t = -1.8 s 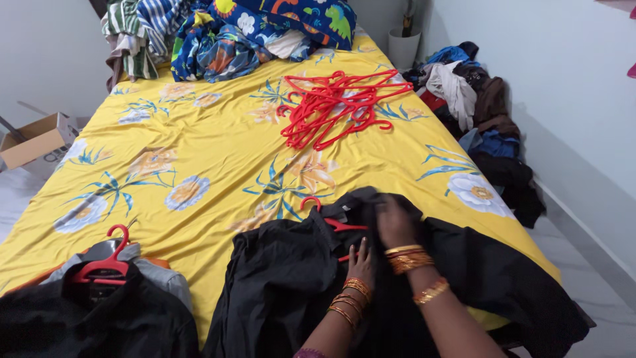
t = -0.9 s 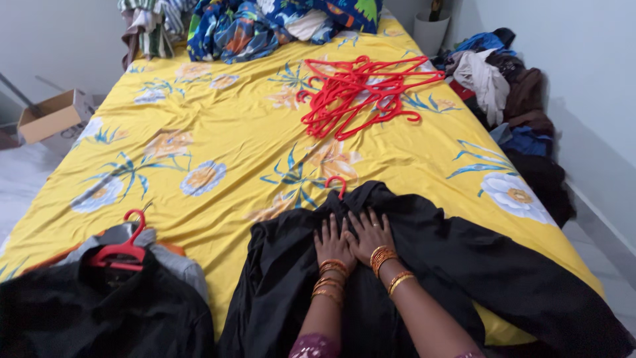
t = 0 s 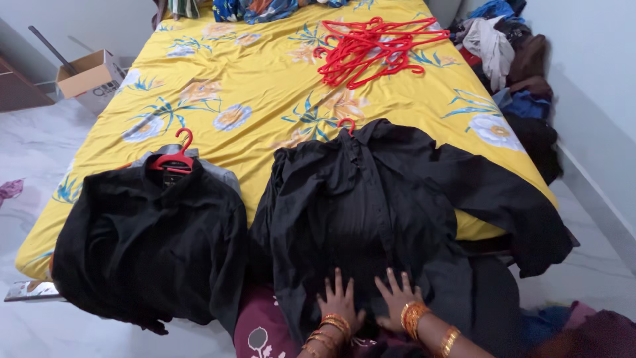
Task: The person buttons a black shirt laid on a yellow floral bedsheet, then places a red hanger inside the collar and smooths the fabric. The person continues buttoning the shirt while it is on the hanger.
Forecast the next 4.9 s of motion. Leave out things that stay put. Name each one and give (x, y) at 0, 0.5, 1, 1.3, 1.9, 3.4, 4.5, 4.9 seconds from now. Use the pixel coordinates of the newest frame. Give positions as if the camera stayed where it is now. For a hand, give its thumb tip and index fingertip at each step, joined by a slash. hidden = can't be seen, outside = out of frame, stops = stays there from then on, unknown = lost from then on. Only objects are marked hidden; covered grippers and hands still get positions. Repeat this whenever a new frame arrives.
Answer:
black button-up shirt: (378, 221) (380, 225) (380, 238) (378, 240) (380, 242) (369, 222) (380, 212) (386, 215)
left hand: (365, 316)/(350, 278) (345, 323)/(346, 317) outside/(332, 353) outside/(344, 353) outside (421, 183)/(412, 160) (408, 191)/(396, 168) (388, 191)/(390, 171)
right hand: (379, 323)/(376, 279) (416, 315)/(410, 299) outside/(426, 357) outside/(416, 343) outside (547, 218)/(549, 221) (477, 187)/(486, 169) (468, 179)/(488, 168)

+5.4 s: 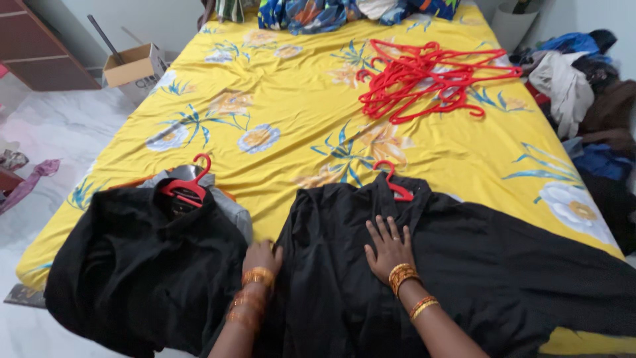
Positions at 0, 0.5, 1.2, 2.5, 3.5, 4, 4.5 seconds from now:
black button-up shirt: (412, 273) (405, 278) (394, 271) (393, 276) (385, 265) stops
left hand: (282, 246)/(270, 240) (268, 281)/(265, 283) (160, 180)/(151, 183) (200, 202)/(196, 205) (364, 228)/(355, 202) (356, 232)/(347, 210) (360, 245)/(354, 216)
right hand: (367, 249)/(370, 223) (368, 250)/(368, 223) (369, 248)/(369, 222) (370, 247)/(368, 221) (383, 224)/(392, 202) (405, 194)/(408, 185) (391, 192)/(403, 194)

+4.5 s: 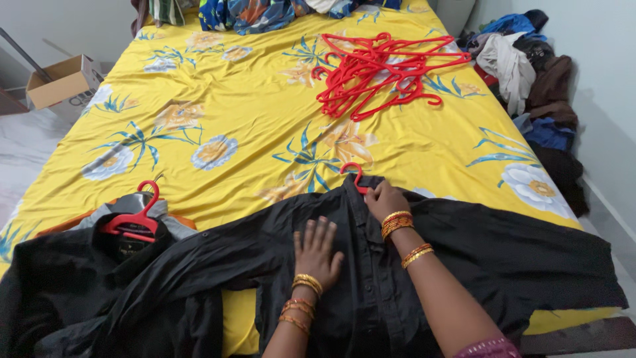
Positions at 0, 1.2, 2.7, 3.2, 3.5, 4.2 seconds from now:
black button-up shirt: (373, 273) (378, 268) (379, 277) (378, 269) stops
left hand: (342, 255)/(332, 224) (356, 275)/(354, 243) (364, 299)/(369, 265) (361, 300)/(368, 263) (387, 307)/(398, 271) (390, 324)/(399, 282)
right hand: (367, 193)/(379, 194) (390, 196)/(394, 176) (375, 211)/(391, 206) (381, 180)/(391, 172) (383, 179)/(389, 173) (356, 207)/(364, 198)

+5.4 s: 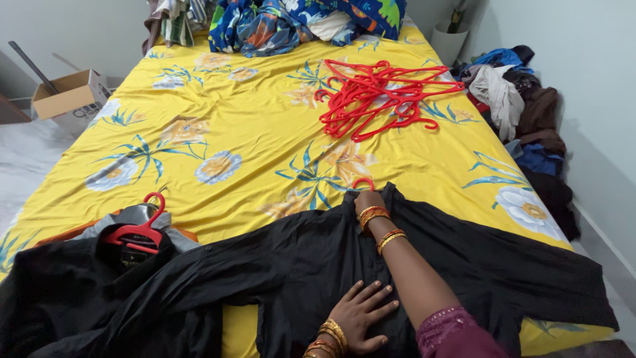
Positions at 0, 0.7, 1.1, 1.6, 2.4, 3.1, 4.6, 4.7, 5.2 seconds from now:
black button-up shirt: (376, 280) (381, 298) (388, 307) (386, 305) (382, 293) (387, 277) (379, 257) stops
red plastic hanger: (367, 187) (371, 201) stops
left hand: (386, 338)/(397, 301) (343, 314)/(330, 282) (331, 322)/(312, 292) (320, 315)/(305, 289) (365, 234)/(365, 234) (377, 231)/(371, 232) (374, 221)/(372, 225) stops
right hand: (356, 205)/(361, 208) (411, 303)/(420, 274) (450, 308)/(469, 284) (455, 312)/(467, 288) (384, 237)/(389, 233) (389, 239)/(394, 233) (388, 231)/(388, 228) (391, 229)/(390, 224) (381, 227)/(380, 221)

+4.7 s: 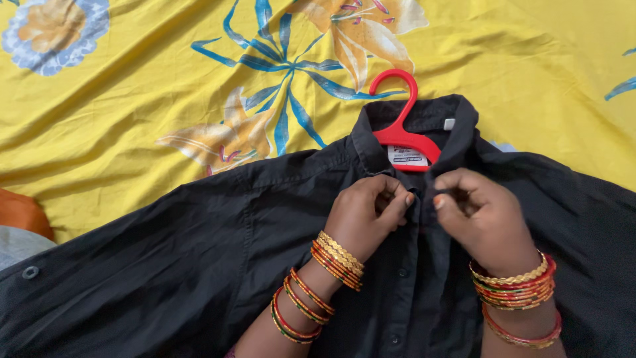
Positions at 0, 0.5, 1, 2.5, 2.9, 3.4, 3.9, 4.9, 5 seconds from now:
left hand: (411, 198)/(401, 200) (406, 195)/(401, 197) (402, 192)/(403, 196) (403, 196)/(405, 188) (402, 199)/(403, 194) (408, 198)/(408, 192) (410, 198)/(408, 191) (407, 195)/(405, 184) (406, 195)/(405, 184)
right hand: (435, 201)/(434, 189) (419, 203)/(420, 189) (413, 207)/(416, 189) (413, 203)/(426, 189) (413, 204)/(424, 188) (425, 204)/(432, 184) (422, 206)/(426, 182) (422, 203)/(431, 192) (422, 203)/(432, 193)

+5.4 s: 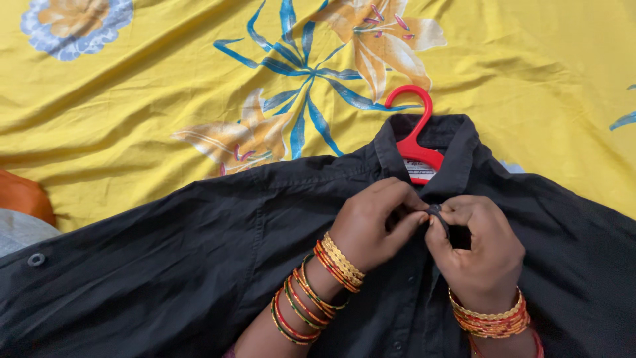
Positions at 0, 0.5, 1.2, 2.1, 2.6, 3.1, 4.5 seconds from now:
black button-up shirt: (412, 271) (402, 274) (405, 279) (407, 278) (407, 280) (407, 281) (400, 307)
left hand: (424, 218)/(417, 208) (429, 224)/(430, 206) (431, 227)/(435, 214) (433, 228)/(434, 216) (434, 230)/(436, 218) (432, 231)/(436, 219) (342, 292)/(333, 257)
right hand: (433, 218)/(449, 214) (442, 223)/(445, 211) (448, 223)/(446, 209) (449, 224)/(448, 209) (449, 224)/(448, 210) (449, 225)/(448, 211) (415, 292)/(442, 255)

